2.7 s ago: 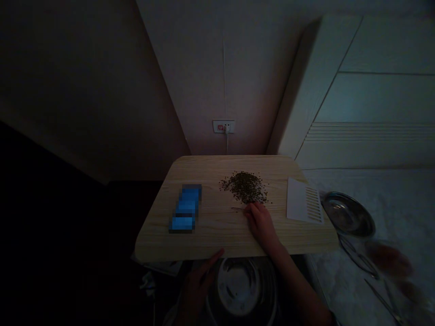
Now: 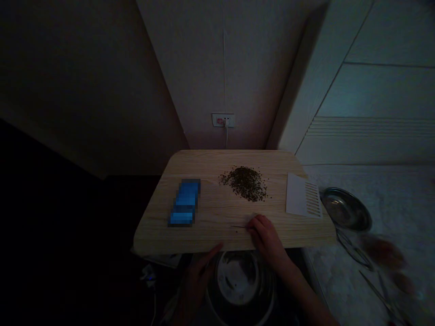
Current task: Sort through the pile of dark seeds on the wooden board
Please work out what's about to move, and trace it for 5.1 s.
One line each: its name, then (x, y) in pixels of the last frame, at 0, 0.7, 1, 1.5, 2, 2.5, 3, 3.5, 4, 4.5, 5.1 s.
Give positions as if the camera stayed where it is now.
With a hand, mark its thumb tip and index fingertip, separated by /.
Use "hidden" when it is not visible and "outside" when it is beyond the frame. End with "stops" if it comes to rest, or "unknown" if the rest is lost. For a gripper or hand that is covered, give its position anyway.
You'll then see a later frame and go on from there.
curved metal tweezers: (240, 226) (240, 235) (239, 239) (239, 242) (239, 246) (239, 245) (239, 245) (239, 243) (252, 223) (271, 203) (280, 195)
small dark seed: (237, 232) (239, 238) (238, 241) (235, 248) hidden hidden hidden hidden hidden hidden hidden
right hand: (251, 229)/(248, 231) (252, 238)/(249, 240) (251, 241)/(249, 244) (252, 244)/(248, 246) (252, 249)/(249, 251) (251, 248)/(248, 249) (251, 247)/(248, 249) (252, 246)/(248, 247) (262, 232)/(259, 231) (276, 214)/(275, 214) (282, 209)/(280, 207)

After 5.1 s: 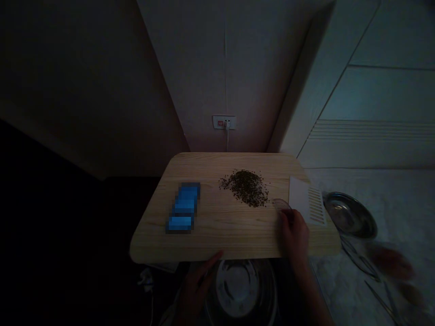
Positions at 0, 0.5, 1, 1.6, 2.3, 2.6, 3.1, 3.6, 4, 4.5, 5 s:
curved metal tweezers: (282, 201) (282, 201) (280, 203) (278, 208) (277, 208) (274, 210) (269, 214) (262, 221) (255, 232) (245, 247) (241, 258)
small dark seed: (273, 204) (273, 204) (272, 205) (271, 208) (269, 209) (267, 210) (265, 219) (261, 227) (252, 237) (241, 250) hidden
right hand: (284, 215)/(283, 213) (287, 213)/(285, 211) (286, 214)/(284, 213) (287, 217)/(284, 217) (287, 219)/(283, 219) (284, 219)/(280, 219) (278, 224)/(275, 225) (273, 233)/(268, 232) (266, 245)/(261, 242) (258, 255)/(253, 257) (254, 264)/(249, 264)

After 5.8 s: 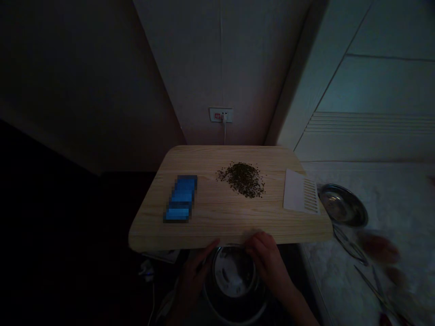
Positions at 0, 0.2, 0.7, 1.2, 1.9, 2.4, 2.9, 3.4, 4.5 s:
curved metal tweezers: (237, 244) (237, 241) (269, 199) (275, 188) (273, 192) (271, 194) (269, 195) (267, 198) (264, 198)
right hand: (250, 249)/(245, 249) (250, 249)/(246, 248) (272, 213)/(271, 212) (278, 201)/(276, 199) (277, 204)/(274, 203) (276, 204)/(273, 206) (275, 206)/(273, 208) (272, 208)/(271, 210) (271, 208)/(268, 209)

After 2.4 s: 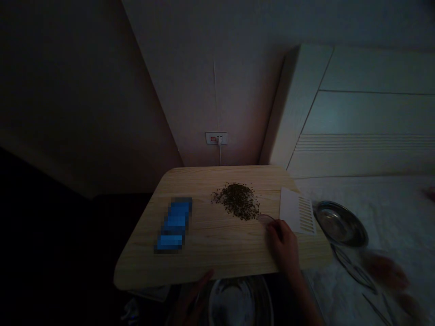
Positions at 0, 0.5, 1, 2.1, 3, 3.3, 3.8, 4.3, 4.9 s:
curved metal tweezers: (267, 216) (265, 217) (263, 220) (260, 220) (252, 223) (251, 225) (245, 236) (243, 242) (239, 261)
small dark seed: hidden hidden (253, 223) (251, 223) (248, 230) (246, 233) (245, 244) (242, 256) (240, 268)
right hand: (272, 227)/(270, 229) (271, 228)/(270, 231) (269, 231)/(268, 234) (268, 231)/(265, 232) (262, 234)/(258, 233) (260, 235)/(257, 236) (255, 246)/(251, 245) (254, 253)/(250, 251) (253, 270)/(249, 270)

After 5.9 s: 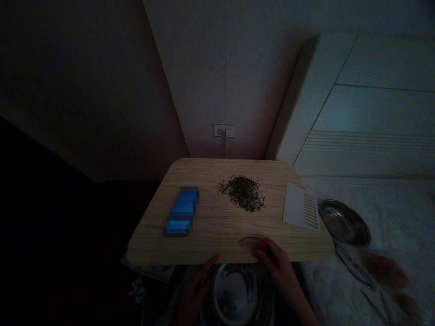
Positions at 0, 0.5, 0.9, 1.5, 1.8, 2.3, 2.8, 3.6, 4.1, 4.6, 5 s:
curved metal tweezers: (250, 238) (262, 212) (259, 212) (254, 212) (253, 212) (253, 212) (250, 213) (245, 224) (244, 240) (242, 251) (241, 256)
small dark seed: hidden hidden hidden hidden hidden hidden hidden (239, 226) (240, 242) (237, 253) (236, 256)
right hand: (259, 252)/(257, 247) (265, 224)/(263, 225) (263, 222)/(260, 222) (262, 220)/(258, 220) (262, 221)/(258, 219) (261, 221)/(257, 220) (258, 221)/(254, 220) (255, 229)/(251, 230) (255, 245)/(251, 246) (254, 256)/(249, 256) (254, 258)/(249, 261)

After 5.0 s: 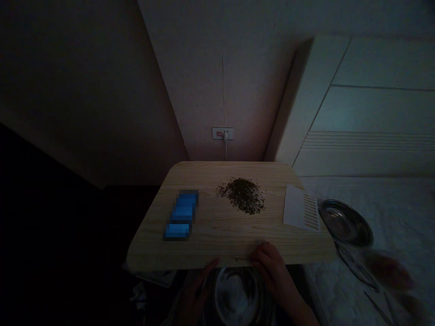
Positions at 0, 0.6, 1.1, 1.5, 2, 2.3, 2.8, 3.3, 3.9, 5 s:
curved metal tweezers: (242, 259) (242, 260) (242, 261) (242, 262) (242, 264) (242, 260) (243, 229) (246, 216) (246, 211) (238, 220)
right hand: (254, 262)/(250, 264) (255, 264)/(250, 264) (254, 265)/(250, 267) (254, 266)/(251, 267) (254, 268)/(251, 270) (255, 263)/(253, 265) (253, 237)/(251, 237) (253, 226)/(250, 225) (254, 218)/(250, 218) (249, 224)/(245, 225)

